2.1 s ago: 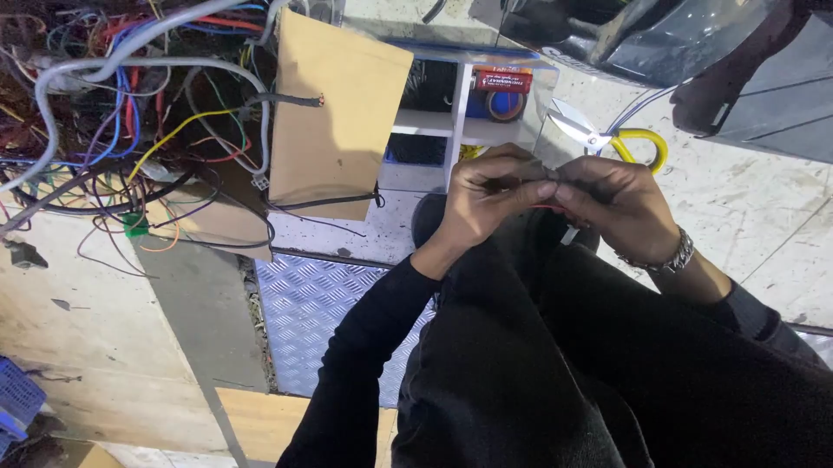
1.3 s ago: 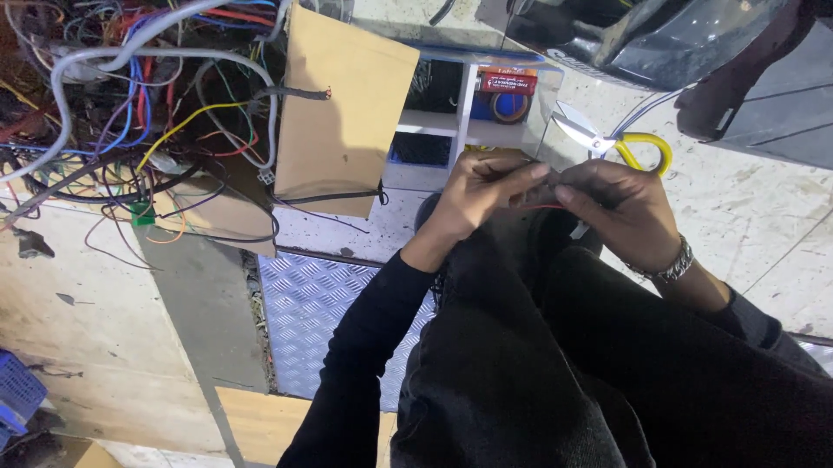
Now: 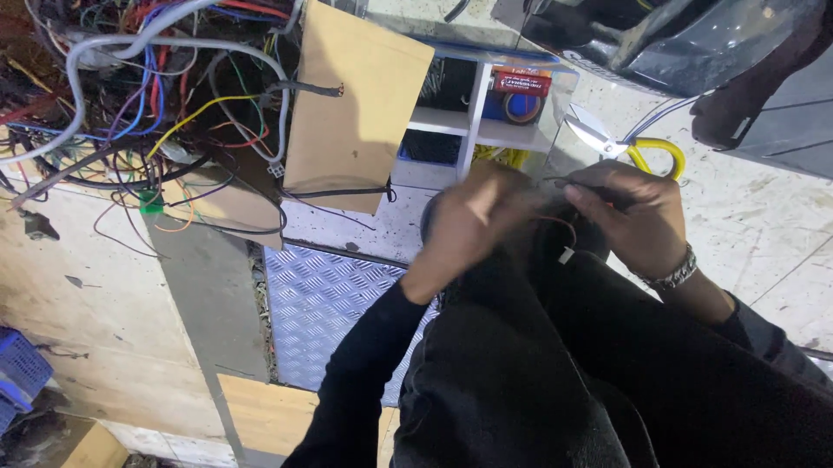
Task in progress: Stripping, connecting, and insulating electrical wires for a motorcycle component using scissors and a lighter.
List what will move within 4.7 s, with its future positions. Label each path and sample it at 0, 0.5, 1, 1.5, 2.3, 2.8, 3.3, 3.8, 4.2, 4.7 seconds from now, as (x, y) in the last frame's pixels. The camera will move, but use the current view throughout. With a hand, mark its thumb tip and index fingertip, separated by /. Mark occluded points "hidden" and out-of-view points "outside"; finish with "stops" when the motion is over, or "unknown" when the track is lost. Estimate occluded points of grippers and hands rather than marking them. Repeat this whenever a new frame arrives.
red and black wire with white connector: (562, 218) (559, 217) (553, 201) (561, 189) (561, 188) (564, 193) (574, 189) (563, 192) (569, 189) (567, 187)
left hand: (532, 206)/(522, 183) (440, 147)/(438, 157) (444, 150)/(444, 149) (532, 167)/(535, 144) (550, 160)/(544, 134) (561, 172)/(555, 138) (578, 182)/(571, 135) (461, 115)/(460, 95) (445, 77)/(451, 74) (549, 159)/(552, 123)
right hand: (573, 198)/(572, 190) (578, 194)/(565, 177) (582, 191)/(575, 193) (580, 205)/(579, 199) (573, 205)/(569, 196) (575, 205)/(572, 198) (578, 203)/(584, 175) (576, 199)/(570, 187) (580, 204)/(576, 198) (579, 204)/(578, 191)

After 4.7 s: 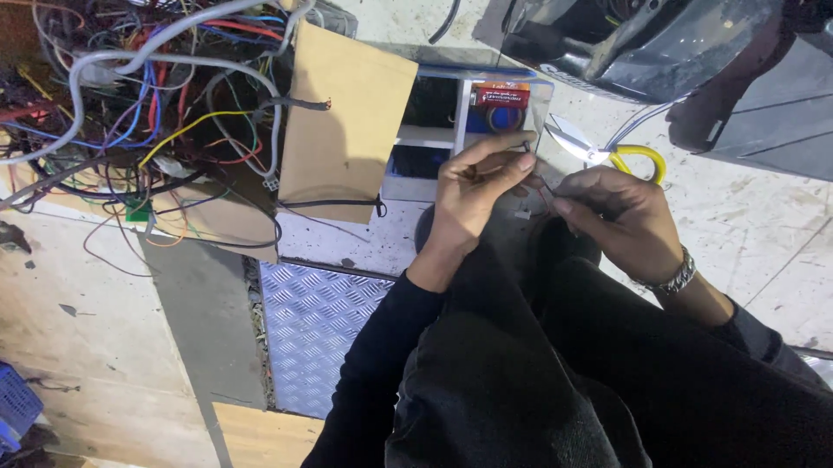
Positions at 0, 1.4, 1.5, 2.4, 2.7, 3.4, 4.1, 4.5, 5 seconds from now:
red and black wire with white connector: (548, 195) (548, 206) (550, 205) (563, 222) (567, 224) (566, 223) (566, 193) (558, 190) (497, 221)
left hand: (527, 170)/(527, 136) (525, 155)/(518, 137) (535, 164)/(528, 146) (544, 189)/(546, 173) (544, 197)/(535, 185) (561, 210)/(555, 195) (557, 200)/(549, 200) (540, 205)/(530, 159) (455, 215)/(455, 213)
right hand: (561, 211)/(560, 199) (558, 203)/(553, 199) (560, 204)/(553, 203) (580, 207)/(565, 191) (580, 208)/(580, 199) (581, 202)/(583, 182) (578, 204)/(570, 211) (579, 200)/(572, 210) (512, 136)/(505, 129)

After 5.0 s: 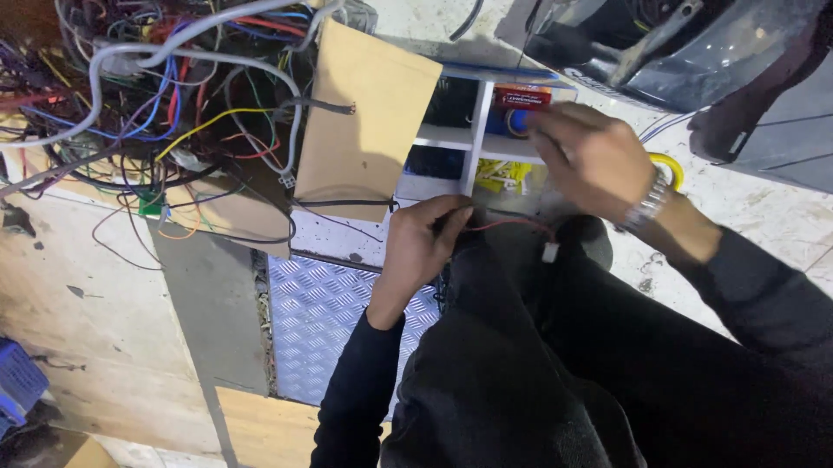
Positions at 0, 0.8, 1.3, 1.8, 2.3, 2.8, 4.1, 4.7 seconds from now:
red lighter: (523, 99) (676, 128) (610, 162) (606, 166) stops
red and black wire with white connector: (513, 221) (550, 145) (652, 125) (643, 129) stops
left hand: (471, 213)/(470, 211) (504, 175)/(505, 167) (573, 161)/(574, 157) (567, 164)/(570, 158) (573, 165)/(573, 162) (576, 166)/(573, 163) (576, 177)/(576, 167) (570, 175)/(569, 167)
right hand: (534, 134)/(527, 127) (692, 124)/(699, 104) (601, 167)/(585, 167) (584, 165)/(594, 191) (577, 166)/(586, 194) (576, 165)/(584, 193) (579, 175)/(591, 200) (576, 175)/(593, 205)

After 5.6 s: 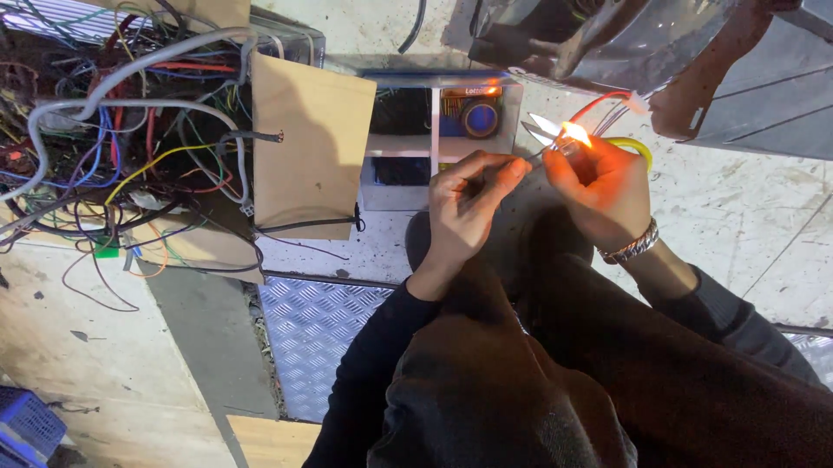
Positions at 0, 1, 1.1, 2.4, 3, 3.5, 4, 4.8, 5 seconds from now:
red lighter: (570, 149) (558, 161) (556, 163) (571, 152) (538, 183) (531, 194) (531, 194) (574, 305) (530, 214)
red and black wire with white connector: (588, 107) (545, 122) (546, 115) (561, 115) (527, 143) (540, 163) (672, 122) (744, 199) (695, 206)
left hand: (527, 167)/(523, 166) (527, 178)/(516, 161) (509, 161)/(522, 168) (544, 196)/(510, 163) (519, 173)/(511, 161) (501, 175)/(499, 162) (543, 253)/(547, 243) (563, 299)/(569, 290) (521, 234)/(514, 204)
right hand: (552, 147)/(563, 179) (542, 168)/(562, 188) (537, 168)/(560, 189) (551, 159)/(572, 175) (534, 194)/(543, 171) (543, 180)/(548, 164) (682, 145)/(676, 155) (737, 227)/(728, 202) (697, 222)/(678, 210)

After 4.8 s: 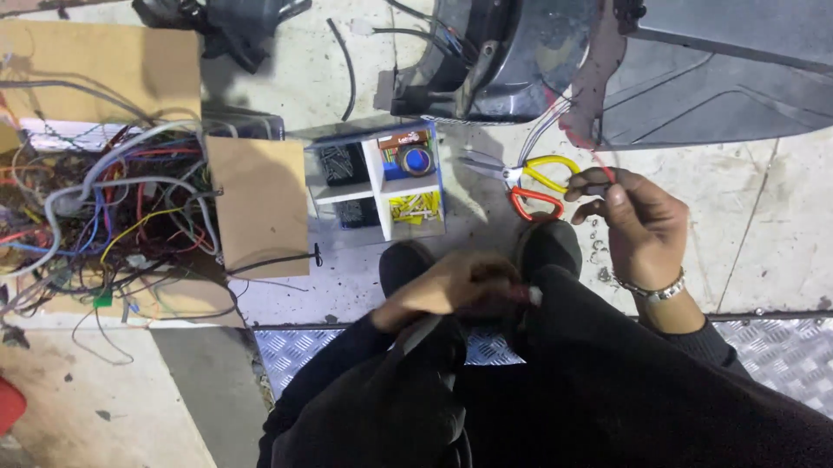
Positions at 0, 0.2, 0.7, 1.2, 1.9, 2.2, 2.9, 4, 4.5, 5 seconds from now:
red lighter: (518, 294) (492, 229) (497, 226) stops
scissors with yellow and red handles: (519, 177) (519, 177) (519, 177) (519, 177) (519, 177) (519, 177) (519, 177) (579, 184) (597, 224) (596, 168)
red and black wire with white connector: (607, 172) (581, 187) (509, 204) (493, 208) hidden hidden hidden hidden hidden hidden
black plastic motorcycle panel with wiring: (497, 58) (497, 58) (497, 58) (497, 58) (536, 80) (550, 90) (524, 110) (512, 95) (510, 88) (510, 82)
left hand: (507, 289)/(516, 283) (486, 247)/(478, 223) (521, 224)/(509, 225) (498, 200)/(489, 199) (499, 114)/(494, 110) (563, 184)/(554, 184) (502, 122)/(500, 112) (513, 118)/(507, 109) (512, 102)/(507, 95) (509, 99)/(503, 96)
right hand: (608, 195)/(597, 177) (585, 199)/(572, 193) (515, 236)/(519, 244) (509, 244)/(505, 240) (568, 116)/(561, 108) (588, 129)/(586, 113) (516, 237)/(506, 211) (592, 213)/(605, 182) (601, 264)/(606, 231) (596, 213)/(630, 150)

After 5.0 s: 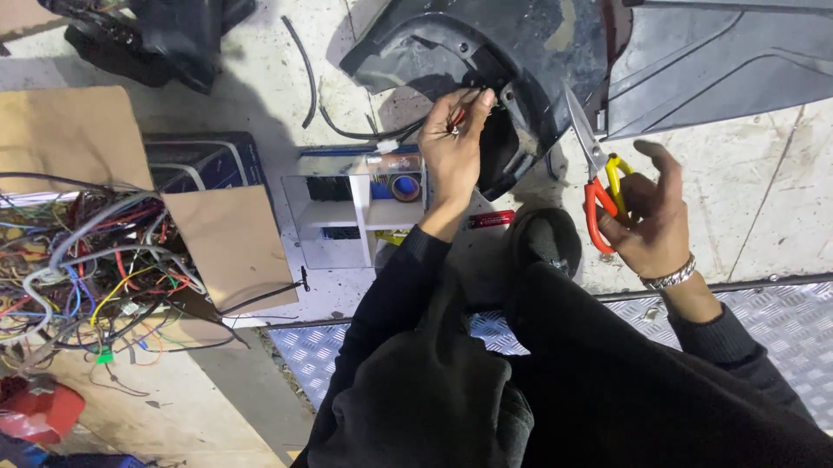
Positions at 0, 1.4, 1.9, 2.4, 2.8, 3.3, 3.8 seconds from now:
scissors with yellow and red handles: (600, 166) (552, 134) (559, 145) (559, 140) (564, 135) (564, 138) (566, 129)
left hand: (487, 102)/(480, 94) (456, 89)/(466, 82) (502, 108)/(491, 92) (513, 110)/(504, 99) (512, 116)/(500, 97) (514, 118)/(505, 105) (513, 118)/(504, 108)
right hand: (602, 215)/(641, 145) (554, 165)/(567, 129) (553, 169)/(568, 142) (552, 161)/(573, 141) (581, 150)/(581, 114) (583, 153)/(580, 124) (591, 149)/(583, 113)

